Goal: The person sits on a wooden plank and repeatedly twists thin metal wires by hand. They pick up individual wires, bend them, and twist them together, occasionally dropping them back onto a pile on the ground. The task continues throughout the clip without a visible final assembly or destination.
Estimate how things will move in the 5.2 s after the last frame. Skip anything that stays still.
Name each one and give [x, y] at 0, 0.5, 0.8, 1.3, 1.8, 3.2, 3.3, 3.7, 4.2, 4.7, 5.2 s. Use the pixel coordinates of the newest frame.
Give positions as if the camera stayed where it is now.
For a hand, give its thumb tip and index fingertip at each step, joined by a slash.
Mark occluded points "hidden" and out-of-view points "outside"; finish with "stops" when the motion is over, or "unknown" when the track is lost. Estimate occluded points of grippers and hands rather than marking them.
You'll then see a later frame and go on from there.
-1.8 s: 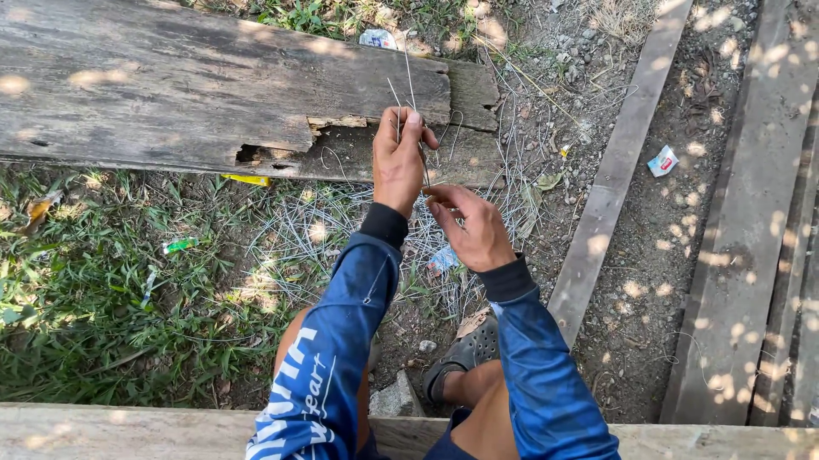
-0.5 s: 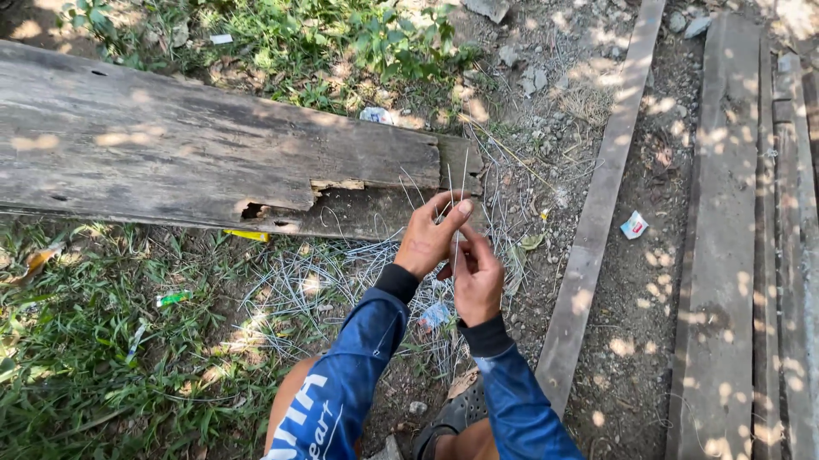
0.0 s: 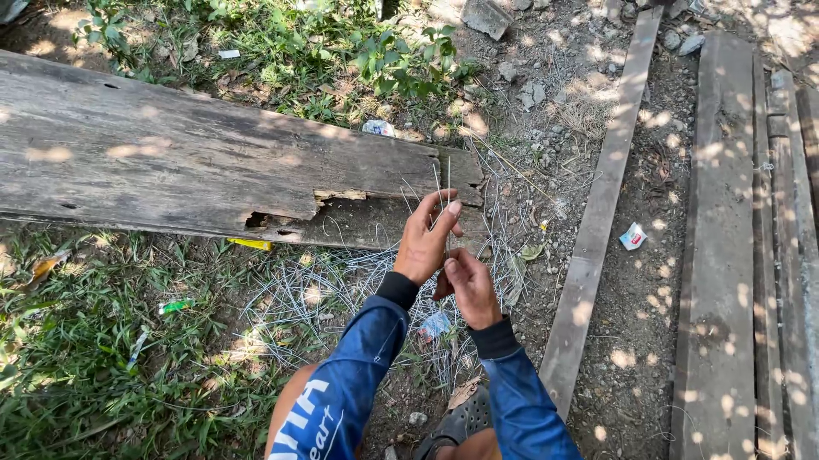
thin metal wire: [449, 220] [450, 221] [452, 223] [454, 225] [441, 223] [438, 222] [440, 221] [444, 227] [440, 227] [441, 238] [440, 229]
left hand: [457, 206]/[456, 192] [458, 209]/[466, 195] [462, 212]/[469, 196] [466, 219]/[474, 215] [435, 196]/[457, 209] [418, 188]/[440, 195] [418, 189]/[439, 198] [431, 190]/[447, 210] [428, 191]/[444, 213] [440, 196]/[450, 220] [427, 195]/[445, 207]
right hand: [449, 263]/[434, 268] [443, 259]/[441, 278] [445, 257]/[444, 280] [450, 250]/[443, 269] [451, 257]/[441, 281] [467, 248]/[450, 245] [465, 248]/[443, 248] [465, 243]/[448, 282] [459, 248]/[451, 285] [460, 250]/[450, 287] [450, 257]/[445, 279]

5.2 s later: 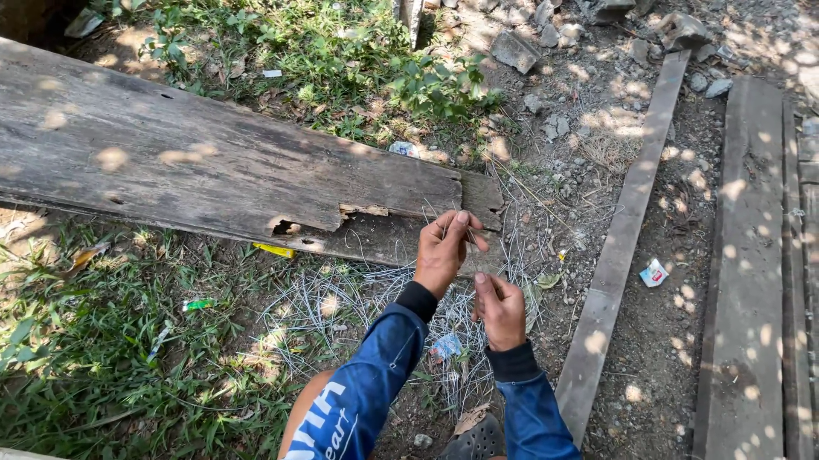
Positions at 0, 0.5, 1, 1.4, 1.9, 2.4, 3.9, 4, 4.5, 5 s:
thin metal wire: [472, 248] [473, 248] [490, 226] [486, 248] [502, 277] [454, 274] hidden hidden hidden hidden
left hand: [463, 214]/[480, 226] [456, 212]/[474, 226] [466, 218]/[478, 227] [446, 203]/[461, 214] [396, 192]/[420, 198] [415, 198]/[439, 208] [422, 193]/[446, 207] [422, 193]/[445, 208] [428, 192]/[452, 207] [435, 189]/[456, 207]
right hand: [479, 275]/[473, 297] [488, 271]/[477, 279] [530, 265]/[516, 258] [555, 263]/[529, 255] [494, 269]/[477, 276] [455, 281]/[451, 272] [443, 327]/[444, 330] [445, 306]/[447, 295] [449, 299]/[444, 292] [479, 221]/[473, 227]

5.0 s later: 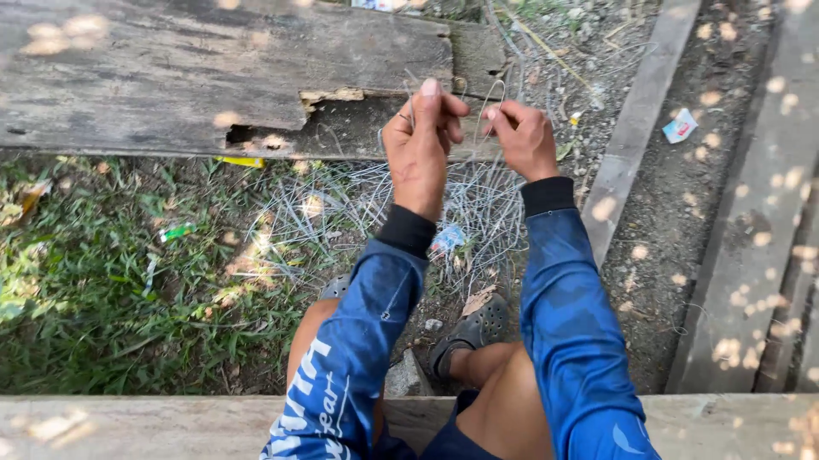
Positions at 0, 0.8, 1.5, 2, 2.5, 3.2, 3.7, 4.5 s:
thin metal wire: [490, 105] [514, 175] [466, 167] [476, 181] [449, 185] [461, 146] [447, 150] [465, 154]
left hand: [430, 87]/[463, 111] [530, 147]/[531, 162] unknown
right hand: [491, 111]/[482, 119] [523, 193]/[515, 191] [478, 206]/[465, 207] [485, 210]/[472, 191] [492, 218]/[478, 205] [509, 207]/[496, 196] [481, 230]/[478, 240] [477, 219]/[495, 268]

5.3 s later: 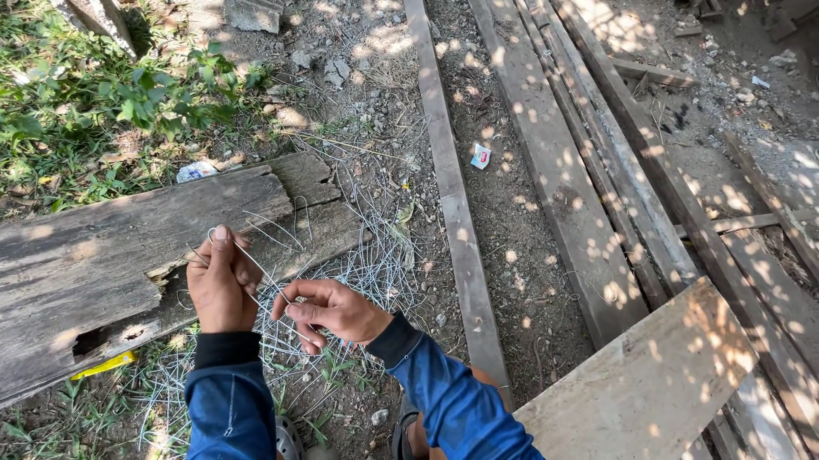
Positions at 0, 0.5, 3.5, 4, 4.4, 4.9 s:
thin metal wire: [250, 261] [251, 261] hidden hidden hidden [296, 288]

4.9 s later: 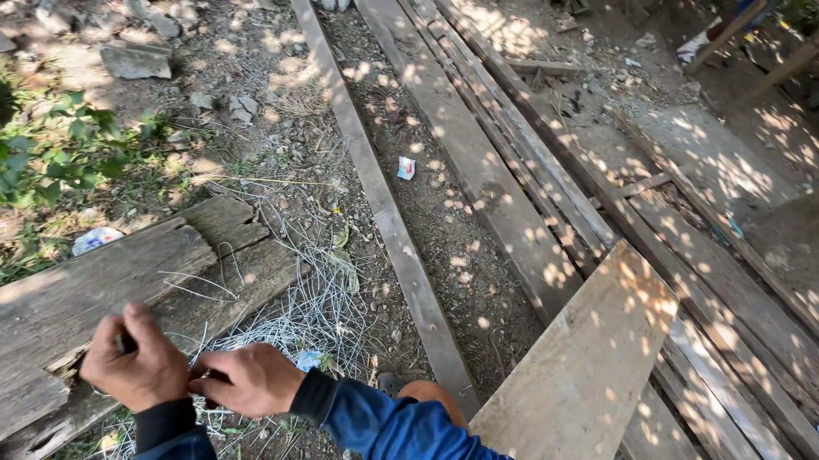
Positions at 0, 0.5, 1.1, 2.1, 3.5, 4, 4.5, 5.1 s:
thin metal wire: [192, 351] [195, 355] [193, 334] [137, 322] [155, 338] [160, 352] [148, 355] [149, 334]
left hand: [128, 307]/[148, 349] [164, 306]/[169, 345] [113, 317]/[165, 326] [51, 321]/[122, 318] [59, 325]/[134, 325] [39, 341]/[123, 335] [31, 344]/[115, 338] [86, 320]/[122, 308]
right hand: [198, 388]/[198, 382] [201, 391]/[208, 387] [209, 376]/[188, 373] [204, 340]/[176, 325] [194, 359]/[180, 346] [200, 359]/[190, 345] [200, 366]/[196, 348] [208, 354]/[208, 336]

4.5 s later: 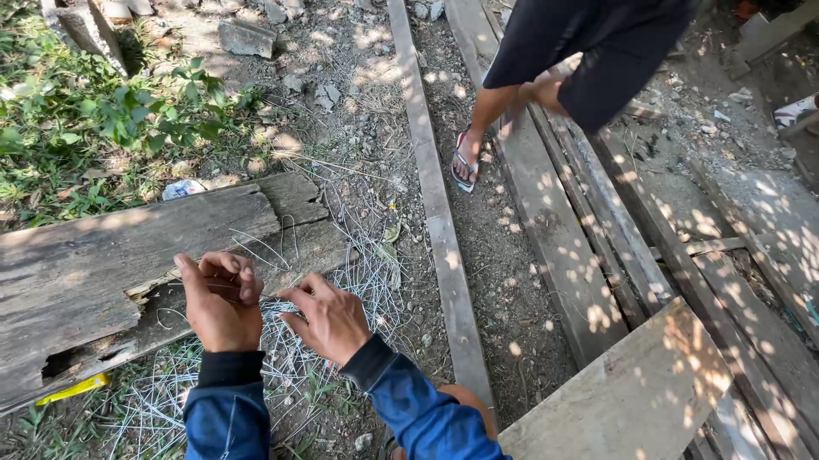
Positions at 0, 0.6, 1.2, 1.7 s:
thin metal wire: [250, 291] [253, 273] [250, 282] [253, 284]
left hand: [173, 258]/[231, 269] [212, 249]/[238, 246] [206, 247]/[224, 242] [213, 244]/[219, 230]

